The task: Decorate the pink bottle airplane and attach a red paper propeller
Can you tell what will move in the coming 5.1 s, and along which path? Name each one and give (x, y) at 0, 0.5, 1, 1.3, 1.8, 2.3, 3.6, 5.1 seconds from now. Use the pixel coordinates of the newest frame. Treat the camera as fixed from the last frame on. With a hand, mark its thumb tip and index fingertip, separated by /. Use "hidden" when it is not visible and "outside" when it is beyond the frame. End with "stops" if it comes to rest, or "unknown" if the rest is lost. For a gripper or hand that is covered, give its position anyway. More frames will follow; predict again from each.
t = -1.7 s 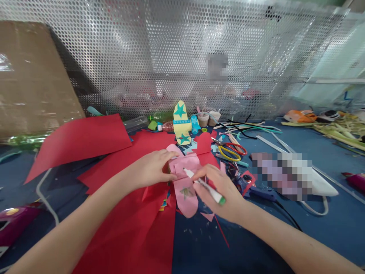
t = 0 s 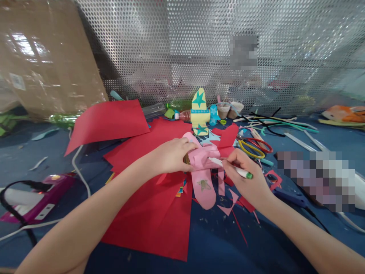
white marker with green end: (232, 167) (229, 166) (236, 166) (236, 165) (235, 166) (238, 165) (242, 162) (239, 161)
right hand: (223, 164)/(234, 171) (224, 161)/(231, 168) (223, 160)/(230, 162) (223, 160)/(233, 165) (221, 160)/(230, 165) (225, 159)/(235, 166) (230, 155)/(239, 161) (229, 154)/(239, 161)

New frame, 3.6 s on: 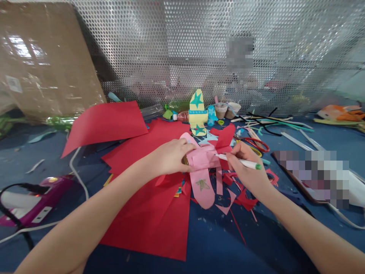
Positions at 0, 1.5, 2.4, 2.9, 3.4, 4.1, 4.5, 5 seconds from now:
white marker with green end: (239, 161) (237, 160) (221, 170) (221, 169) (221, 169) (257, 144) (255, 139) (272, 143)
left hand: (194, 168)/(197, 152) (194, 168)/(197, 152) (197, 164)/(196, 151) (198, 165)/(198, 151) (198, 166)/(197, 151) (192, 162)/(196, 147) (194, 156)/(197, 145) (232, 204)/(234, 196)
right hand: (228, 155)/(236, 161) (227, 153)/(236, 161) (216, 167)/(220, 171) (216, 166)/(221, 171) (216, 166)/(221, 171) (255, 149)/(252, 148) (256, 145)/(250, 135) (262, 146)/(267, 155)

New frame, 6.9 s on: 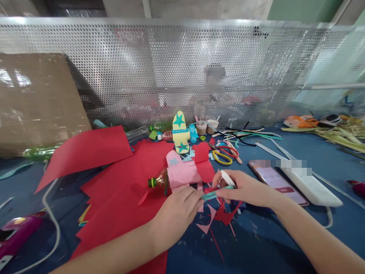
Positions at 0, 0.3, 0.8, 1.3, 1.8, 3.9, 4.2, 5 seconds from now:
pink bottle airplane: (182, 174) (182, 174) (182, 174) (182, 174) (182, 175) (196, 184) stops
white marker with green end: (228, 179) (223, 176) (222, 159) (224, 163) stops
turquoise marker: (214, 194) (210, 193) (205, 188) (217, 193) (229, 179) (217, 197) stops
left hand: (200, 200)/(206, 197) (202, 202)/(204, 205) (206, 196)/(204, 204) (210, 203)/(213, 207) (186, 182)/(176, 163) (193, 206)/(185, 180) stops
right hand: (215, 195)/(213, 192) (217, 178)/(217, 183) (223, 167)/(221, 165) (203, 191)/(214, 195) (220, 170)/(226, 179) (208, 193)/(212, 198) stops

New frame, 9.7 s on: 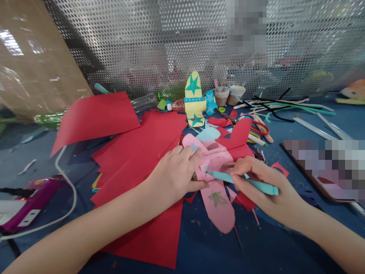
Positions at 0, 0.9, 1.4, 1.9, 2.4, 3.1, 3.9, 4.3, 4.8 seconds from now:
turquoise marker: (242, 181) (245, 180) (245, 178) (245, 179) (244, 181) (243, 180) (266, 179) (265, 168) (234, 186)
left hand: (206, 184)/(199, 153) (205, 185)/(199, 154) (205, 185)/(197, 156) (205, 185)/(197, 156) (204, 185)/(198, 154) (205, 184)/(199, 153) (207, 183)/(199, 149) (221, 187)/(219, 164) (239, 251)/(237, 234)
right hand: (234, 177)/(242, 187) (234, 175)/(244, 186) (236, 173)/(244, 183) (236, 173)/(244, 184) (236, 175)/(244, 185) (235, 175)/(242, 185) (257, 168)/(258, 177) (254, 169)/(255, 166) (227, 184)/(222, 179)

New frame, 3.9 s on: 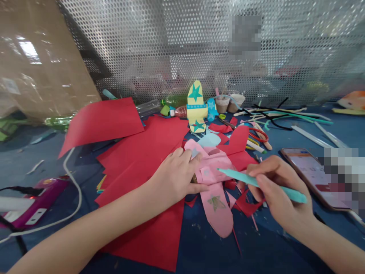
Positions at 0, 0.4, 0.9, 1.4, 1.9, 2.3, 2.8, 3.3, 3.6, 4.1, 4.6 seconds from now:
pink bottle airplane: (211, 167) (214, 165) (209, 164) (209, 164) (209, 164) (203, 154) (209, 160) (211, 163) stops
turquoise marker: (262, 184) (262, 174) (234, 190) (232, 183) (242, 178) (240, 179) (267, 192) (250, 177) (251, 177) (248, 170) (247, 174)
left hand: (208, 187)/(201, 154) (221, 190)/(219, 169) (238, 256)/(236, 240) (232, 236)/(240, 229) (212, 168)/(213, 170) (212, 132)/(210, 127) (200, 178)/(199, 157) (200, 177)/(203, 162) (199, 175)/(203, 165) (198, 177)/(203, 169) (198, 177)/(203, 171)
right hand: (255, 173)/(256, 182) (252, 174)/(253, 172) (226, 189)/(222, 183) (225, 179)/(221, 178) (235, 170)/(229, 172) (236, 176)/(227, 173) (250, 181)/(249, 181) (236, 170)/(241, 174) (239, 167)/(240, 173) (229, 162)/(242, 170) (230, 165)/(245, 174)

